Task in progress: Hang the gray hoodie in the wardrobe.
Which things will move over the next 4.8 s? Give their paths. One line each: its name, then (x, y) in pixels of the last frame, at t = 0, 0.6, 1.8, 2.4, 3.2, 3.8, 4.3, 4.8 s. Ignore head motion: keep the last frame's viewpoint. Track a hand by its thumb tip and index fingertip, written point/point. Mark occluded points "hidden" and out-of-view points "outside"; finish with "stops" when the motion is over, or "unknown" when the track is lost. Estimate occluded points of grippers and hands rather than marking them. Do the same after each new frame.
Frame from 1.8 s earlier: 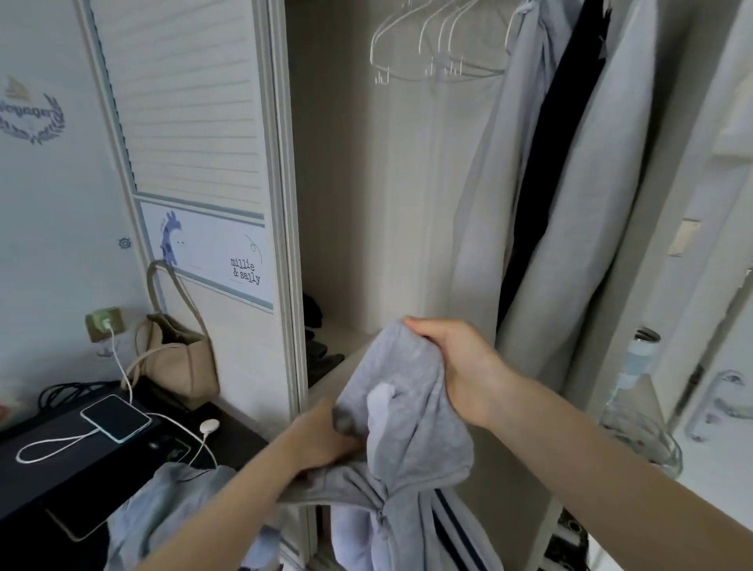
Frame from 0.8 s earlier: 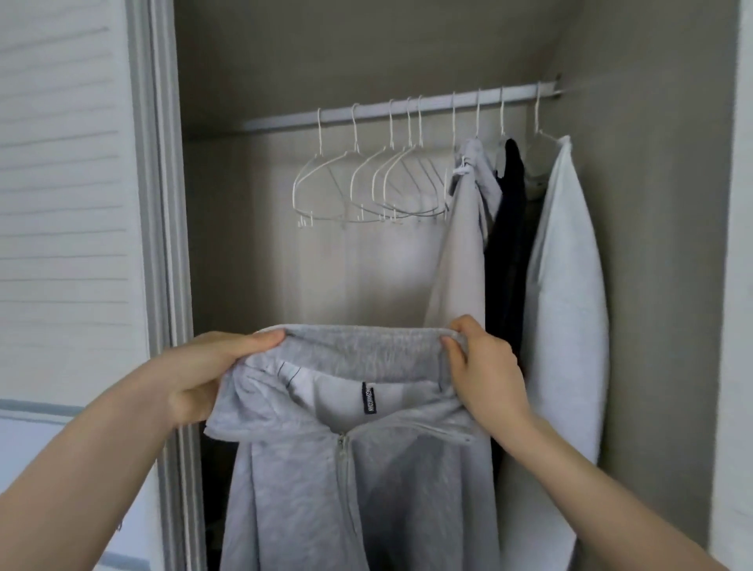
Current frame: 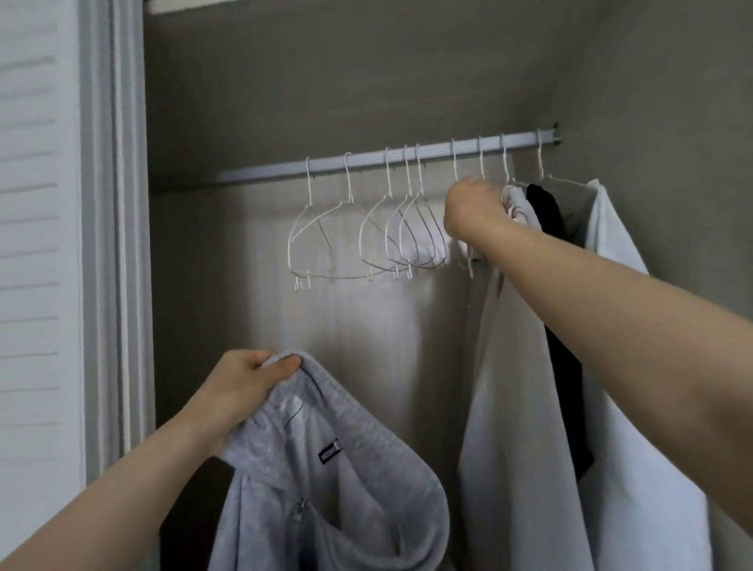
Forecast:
gray zip hoodie with navy stripes: (324, 500) (315, 528) outside hidden outside outside outside outside
white wire hanger: (461, 218) (479, 189) hidden hidden (515, 532) (513, 559) (531, 486) (521, 415)
left hand: (300, 357)/(300, 383) (302, 380)/(293, 427) (368, 545)/outside outside/(730, 418) (406, 332)/(334, 430) (407, 425)/(365, 506) (387, 404)/(349, 484) (337, 368)/(309, 442)

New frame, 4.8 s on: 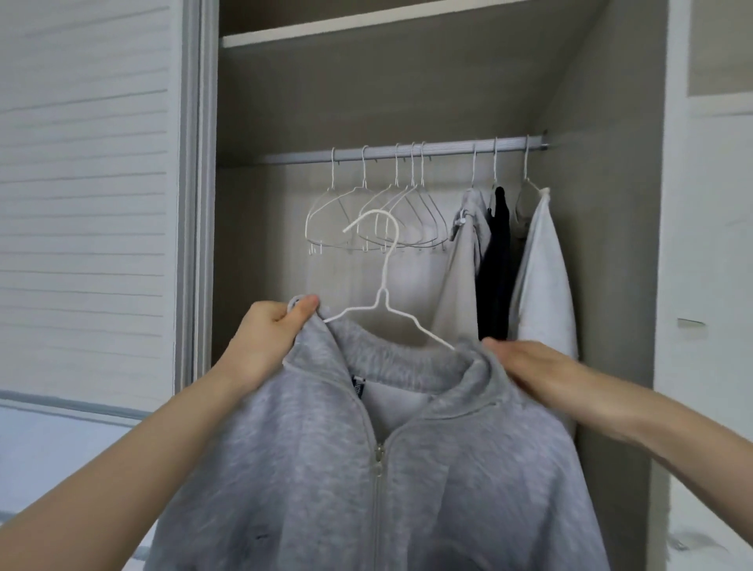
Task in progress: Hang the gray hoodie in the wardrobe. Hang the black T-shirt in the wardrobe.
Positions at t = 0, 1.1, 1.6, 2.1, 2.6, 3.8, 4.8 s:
gray zip hoodie with navy stripes: (382, 477) (423, 335) (394, 316) (415, 333) (423, 407) hidden hidden
white wire hanger: (384, 318) (425, 152) (433, 161) (428, 184) (437, 184) hidden hidden
left hand: (314, 297)/(295, 336) (455, 311)/(413, 224) (386, 293)/(392, 298) (400, 321)/(404, 323) (397, 362)/(400, 338) unknown
right hand: (476, 342)/(458, 370) (411, 165)/(401, 163) (435, 173)/(432, 174) (434, 195)/(440, 193) (460, 305)/(464, 290) unknown

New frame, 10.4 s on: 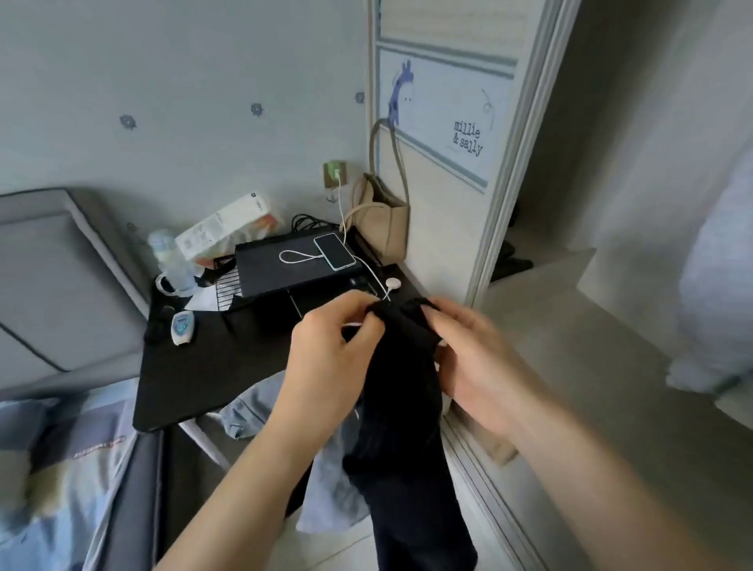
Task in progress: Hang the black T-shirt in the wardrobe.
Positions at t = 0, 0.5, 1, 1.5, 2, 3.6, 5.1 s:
black T-shirt: (402, 436) (580, 323) (625, 234) (622, 163) (619, 60) (626, 40) (676, 84)
left hand: (375, 311)/(397, 317) (566, 294)/(564, 267) (537, 143)/(524, 157) (601, 18)/(614, 18) outside outside outside
right hand: (414, 303)/(399, 311) (662, 219)/(677, 231) outside outside/(746, 110) outside outside unknown

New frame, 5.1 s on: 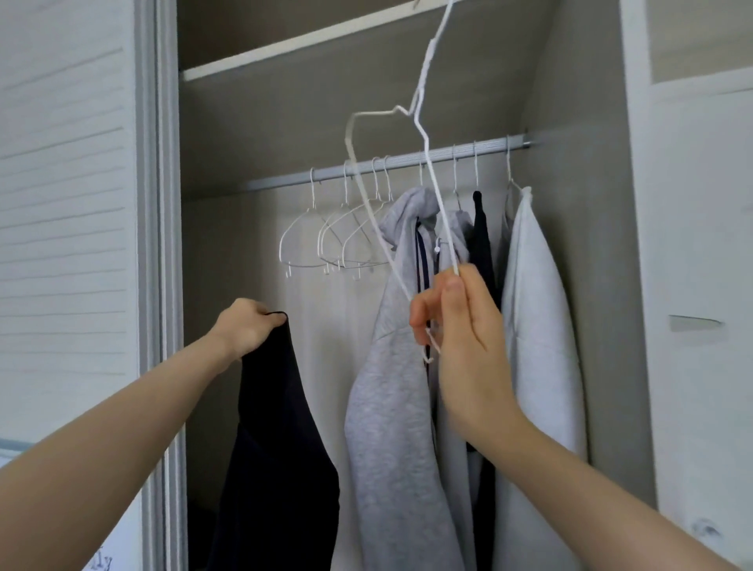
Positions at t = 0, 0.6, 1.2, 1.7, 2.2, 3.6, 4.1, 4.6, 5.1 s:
black T-shirt: (279, 465) (238, 487) (278, 485) (259, 487) (247, 528) (312, 431) (424, 376) (378, 335) (355, 339)
white wire hanger: (406, 206) (353, 361) (330, 375) (317, 382) (273, 419) (297, 293) (373, 244) (368, 194) (363, 189)
left hand: (283, 312)/(275, 332) (237, 334)/(232, 349) (301, 310)/(309, 317) (292, 321)/(283, 345) (269, 394)/(262, 404) (231, 316)/(239, 325) (385, 304)/(387, 289) (373, 241)/(397, 245) (352, 294)/(363, 289)
right hand: (450, 277)/(429, 308) (474, 367)/(490, 404) (418, 384)/(421, 421) (337, 524)/(321, 533) (367, 487)/(372, 502) (393, 314)/(368, 309) (405, 245)/(387, 256) (385, 205)/(377, 206) (376, 195)/(374, 204)

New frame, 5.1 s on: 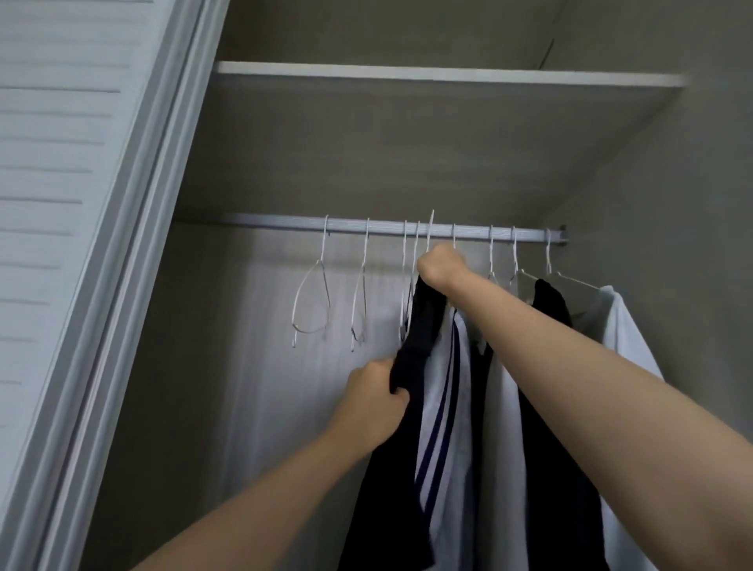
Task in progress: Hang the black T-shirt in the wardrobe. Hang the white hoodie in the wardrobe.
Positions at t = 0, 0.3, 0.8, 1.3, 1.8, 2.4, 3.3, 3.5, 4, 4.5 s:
black T-shirt: (394, 459) (395, 477) (415, 532) (531, 548) hidden hidden hidden hidden hidden hidden
white wire hanger: (428, 253) (418, 278) (434, 271) hidden hidden hidden hidden hidden hidden hidden
left hand: (393, 388)/(408, 382) (388, 410)/(381, 432) (384, 474)/(388, 495) outside unknown
right hand: (431, 263)/(425, 273) (428, 289)/(438, 285) (421, 382)/(440, 332) outside unknown

